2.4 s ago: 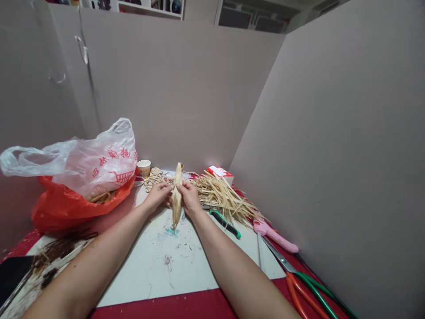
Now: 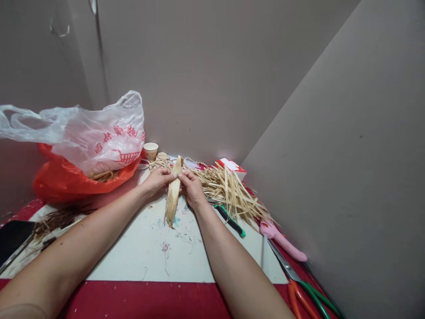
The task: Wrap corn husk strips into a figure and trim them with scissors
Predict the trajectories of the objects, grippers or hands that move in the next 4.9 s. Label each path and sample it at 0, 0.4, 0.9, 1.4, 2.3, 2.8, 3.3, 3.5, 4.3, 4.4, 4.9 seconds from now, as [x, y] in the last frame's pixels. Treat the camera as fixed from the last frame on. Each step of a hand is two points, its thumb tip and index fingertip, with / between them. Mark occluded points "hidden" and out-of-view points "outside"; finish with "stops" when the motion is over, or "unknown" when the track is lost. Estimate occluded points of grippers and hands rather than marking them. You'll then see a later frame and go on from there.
long pale corn husk: [173, 193] [170, 189] [170, 189] [169, 189] [165, 203] [180, 178] [244, 179] [191, 203] [181, 211] [182, 215] [168, 212]
right hand: [178, 174]/[180, 177] [180, 175]/[183, 178] [181, 173]/[182, 173] [184, 172]/[182, 174] [181, 174]/[181, 179] [202, 172]/[203, 174] [260, 151]/[255, 151] [199, 161]/[199, 165] [182, 175]/[185, 178] [180, 176]/[183, 179] [177, 180]/[181, 183]

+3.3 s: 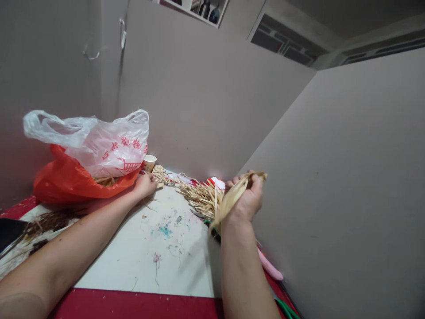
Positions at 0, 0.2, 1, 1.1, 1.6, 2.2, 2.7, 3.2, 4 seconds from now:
long pale corn husk: [232, 197] [186, 214] [175, 222] [176, 226] [163, 222] [162, 220] [171, 199] [161, 203] [164, 214]
left hand: [157, 183]/[155, 184] [160, 180]/[156, 184] [173, 187]/[171, 188] [179, 194]/[174, 196] [174, 194]/[170, 196] [173, 195]/[170, 196] [167, 183]/[164, 181] [168, 180]/[162, 181] [173, 195]/[173, 192]
right hand: [246, 174]/[243, 174] [196, 177]/[196, 180] [179, 188]/[181, 191] [177, 189]/[179, 192] [174, 192]/[177, 195] [174, 194]/[176, 197] [189, 182]/[194, 188] [251, 183]/[251, 183] [169, 196]/[172, 201]

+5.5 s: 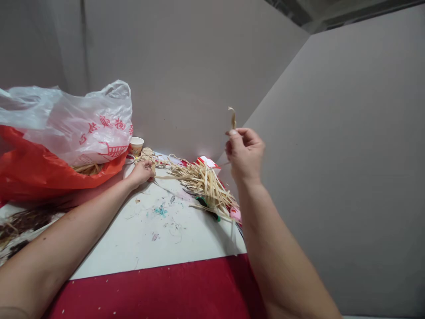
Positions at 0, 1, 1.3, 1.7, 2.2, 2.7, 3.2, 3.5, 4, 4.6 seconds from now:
long pale corn husk: [161, 183] [159, 193] [159, 194] [158, 194] [160, 194] [163, 191] [180, 162] [273, 155] [179, 155] hidden
thin husk strip: [233, 128] [225, 207] hidden hidden hidden hidden hidden hidden hidden hidden
left hand: [156, 176]/[153, 169] [159, 175]/[156, 173] [162, 174]/[157, 172] [162, 170]/[158, 170] [161, 176]/[159, 172] [162, 174]/[160, 166] [148, 162]/[146, 157] [147, 159]/[142, 156] [162, 156]/[159, 154] [144, 173]/[143, 173]
right hand: [230, 132]/[230, 138] [226, 205]/[228, 212] [222, 182]/[225, 183] [155, 175]/[158, 178] [156, 177]/[160, 179] [165, 173]/[166, 176] [192, 156]/[195, 158] [270, 144]/[268, 148] [179, 159]/[178, 164] [210, 171]/[212, 168]

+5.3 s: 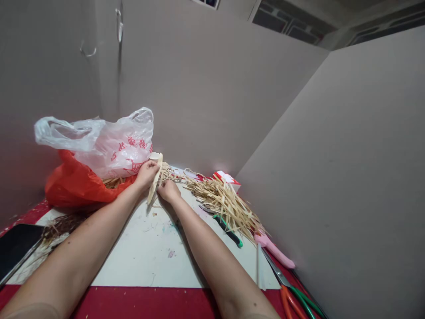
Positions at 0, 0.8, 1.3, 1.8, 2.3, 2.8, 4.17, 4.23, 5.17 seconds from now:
curled corn husk piece: [155, 182] [165, 190] [172, 194] [181, 191] [171, 192] [176, 191] [176, 184] [177, 187] [180, 189]
left hand: [161, 167]/[158, 168] [170, 178]/[168, 175] [176, 188]/[171, 185] [186, 180]/[181, 182] [179, 177]/[174, 178] [179, 183]/[175, 181] [176, 178]/[172, 177] [175, 175]/[171, 174] [177, 180]/[174, 176]
right hand: [159, 189]/[160, 191] [229, 183]/[233, 183] [174, 183]/[175, 186] [184, 181]/[184, 184] [173, 183]/[176, 183] [177, 182]/[179, 185] [182, 179]/[184, 181] [185, 177]/[188, 180] unknown

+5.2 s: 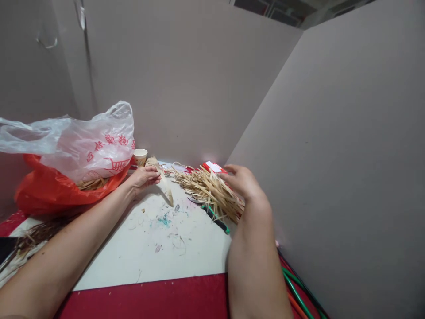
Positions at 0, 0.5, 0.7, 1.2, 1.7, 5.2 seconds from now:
curled corn husk piece: [164, 184] [172, 186] [171, 185] [194, 167] [178, 168] hidden
left hand: [161, 175]/[157, 172] [172, 180]/[169, 173] [172, 181]/[169, 173] [163, 172]/[159, 162] [165, 173]/[162, 164] [148, 170]/[146, 172]

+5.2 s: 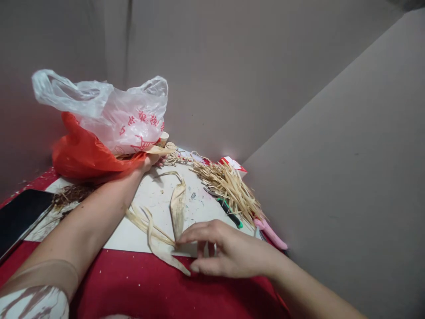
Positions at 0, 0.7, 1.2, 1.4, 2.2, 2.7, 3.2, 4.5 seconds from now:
broad corn husk: [177, 204] [169, 192] [174, 184] [170, 186] [162, 191] stops
narrow straight corn husk: [147, 228] [147, 228] [147, 228] [147, 228] [183, 213] [179, 188] [192, 198] [188, 197]
wavy tapered husk strip: [159, 250] [159, 250] [159, 250] [159, 250] [181, 198] [185, 176] stops
right hand: [193, 270]/[178, 249] [173, 175]/[178, 179] [184, 172]/[182, 174] [178, 176]/[177, 178] [178, 182]/[180, 185] [189, 169]/[190, 174] [191, 167]/[191, 171] [193, 167]/[197, 172]

